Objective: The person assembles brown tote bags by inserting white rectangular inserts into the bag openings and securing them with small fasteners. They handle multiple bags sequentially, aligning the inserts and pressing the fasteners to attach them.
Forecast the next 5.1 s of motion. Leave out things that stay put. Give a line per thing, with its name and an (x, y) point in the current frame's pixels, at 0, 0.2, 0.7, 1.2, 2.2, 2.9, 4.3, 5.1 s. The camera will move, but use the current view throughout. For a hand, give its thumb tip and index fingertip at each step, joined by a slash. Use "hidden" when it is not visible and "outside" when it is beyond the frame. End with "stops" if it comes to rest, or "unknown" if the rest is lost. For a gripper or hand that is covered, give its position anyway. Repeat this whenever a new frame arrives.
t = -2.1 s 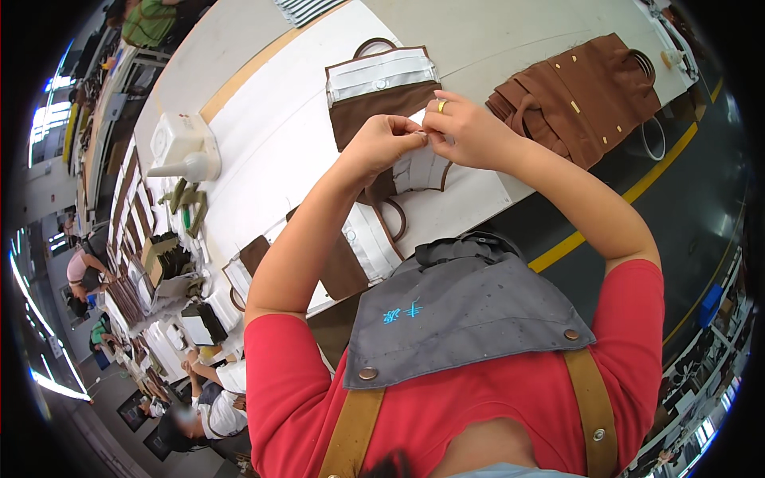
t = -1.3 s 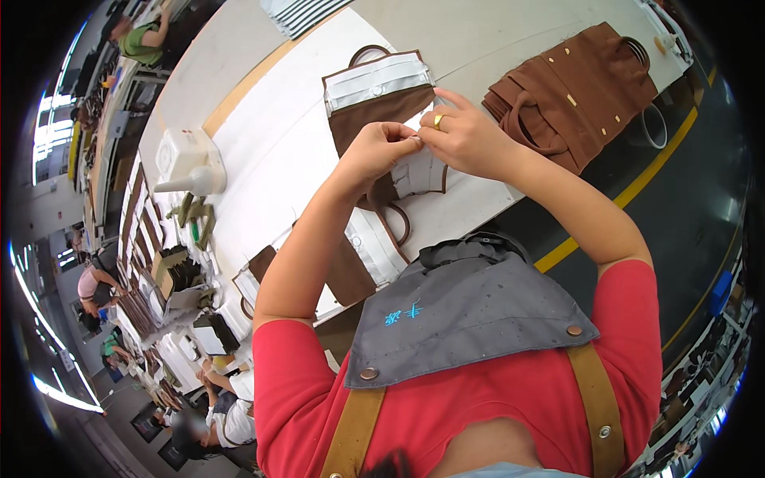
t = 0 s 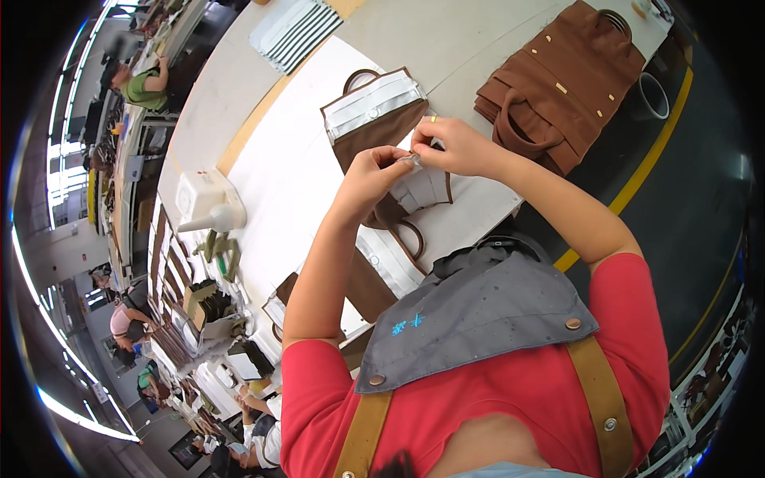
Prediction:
unfolded brown and white tote bag panel: (397, 158) (393, 158) (392, 162) (386, 161) (277, 230) (346, 210) (363, 219) (357, 215)
left hand: (413, 164)/(411, 162) (413, 162)/(414, 162) (424, 163)/(422, 166) (413, 152)/(411, 154) (156, 324)/(155, 298) (276, 320)/(279, 309) (320, 301)/(308, 304) (393, 132)/(389, 120)
right hand: (420, 155)/(417, 148) (423, 159)/(410, 151) (429, 156)/(428, 149) (436, 127)/(434, 119) (409, 241)/(386, 213) (288, 131)/(286, 128) (454, 123)/(453, 121) (419, 110)/(419, 102)

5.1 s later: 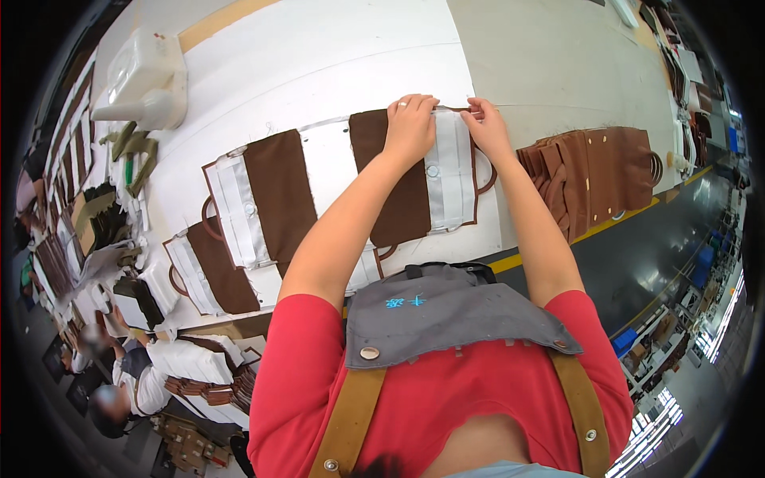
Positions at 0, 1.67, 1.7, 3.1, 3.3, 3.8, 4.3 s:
unfolded brown and white tote bag panel: (331, 179) (326, 184) (326, 184) (323, 187) (323, 187) (335, 188) (384, 165)
left hand: (430, 118)/(436, 103) (450, 121)/(442, 117) (449, 120)/(442, 117) (436, 112)/(437, 112) (434, 119)/(434, 107) (430, 117)/(431, 104) (318, 158)/(313, 140)
right hand: (465, 112)/(468, 102) (455, 115)/(451, 110) (455, 114)/(451, 109) (452, 118)/(449, 109) (448, 117)/(448, 116) (448, 115)/(449, 114) (480, 92)/(486, 94)

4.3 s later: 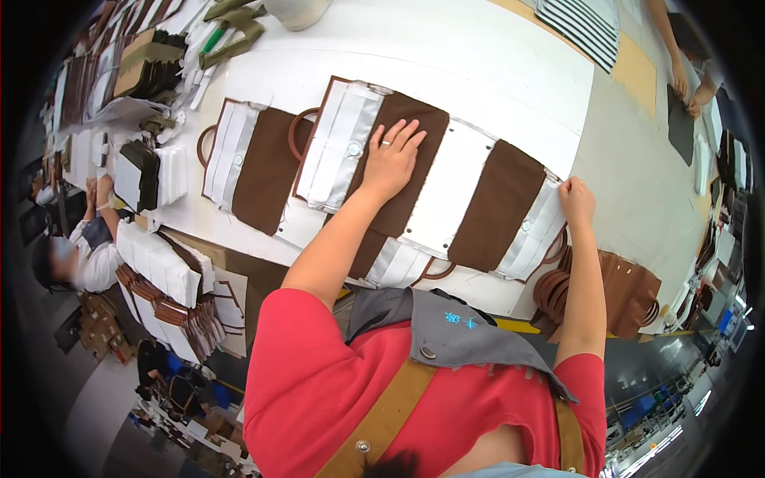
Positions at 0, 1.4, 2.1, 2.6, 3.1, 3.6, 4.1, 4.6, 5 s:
unfolded brown and white tote bag panel: (452, 189) (462, 183) (463, 184) (461, 181) (462, 181) (458, 178) stops
left hand: (413, 152)/(421, 133) (370, 100)/(369, 90) (372, 99)/(371, 83) (294, 120)/(281, 109) (325, 191)/(326, 194) (317, 187)/(321, 188) (325, 185)/(328, 186) (323, 183)/(321, 187) (323, 188)/(320, 189)
right hand: (566, 183)/(569, 187) (380, 77)/(382, 75) (407, 56)/(416, 55) (469, 166)/(469, 162) (512, 223)/(508, 226) (502, 251)/(509, 230) (501, 250)/(509, 227) (443, 220)/(432, 196) (367, 195)/(345, 175)

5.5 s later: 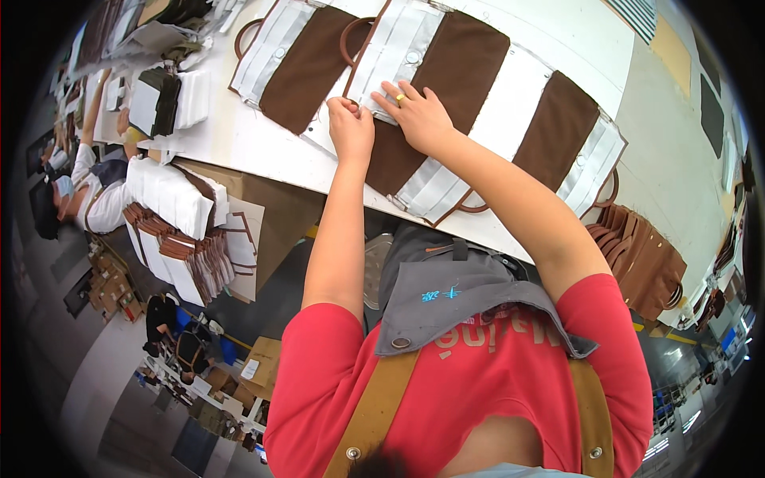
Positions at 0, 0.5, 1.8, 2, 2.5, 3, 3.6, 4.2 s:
left hand: (363, 107)/(349, 105) (367, 109)/(357, 106) (360, 108)/(357, 111) (355, 107)/(355, 111) (368, 108)/(350, 106) (361, 106)/(347, 108) (327, 119)/(322, 117) (482, 155)/(493, 150)
right hand: (405, 117)/(376, 95) (400, 120)/(368, 101) (399, 118)/(367, 97) (398, 117)/(367, 95) (399, 116)/(370, 95) (401, 114)/(370, 93) (424, 108)/(398, 82) (582, 218)/(580, 207)

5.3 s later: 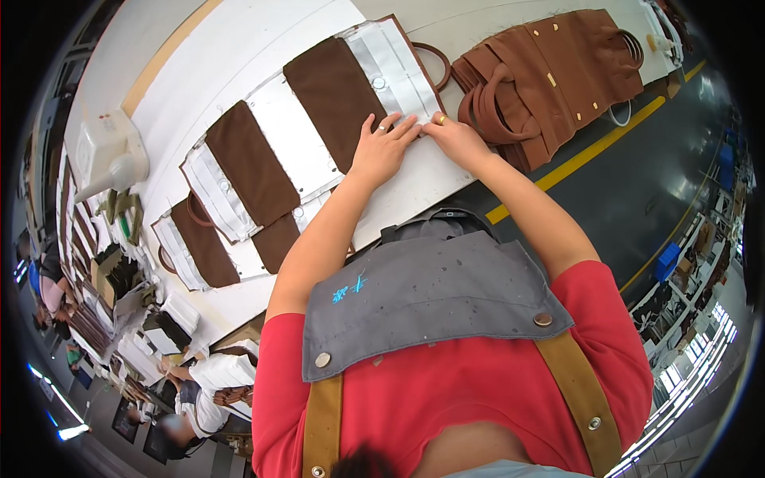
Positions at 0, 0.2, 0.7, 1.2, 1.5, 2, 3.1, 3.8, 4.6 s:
left hand: (399, 145)/(418, 126) (399, 144)/(417, 124) (402, 144)/(425, 126) (400, 146)/(427, 130) (402, 151)/(431, 135) (371, 225)/(376, 203) (227, 219)/(224, 208) (227, 165)/(218, 148) (229, 158)/(221, 143)
right hand: (437, 135)/(426, 130) (436, 134)/(427, 128) (451, 144)/(445, 134) (446, 137)/(429, 119) (443, 136)/(427, 118) (396, 126)/(394, 124) (289, 163)/(291, 160) (229, 125)/(225, 118) (276, 77)/(272, 79)

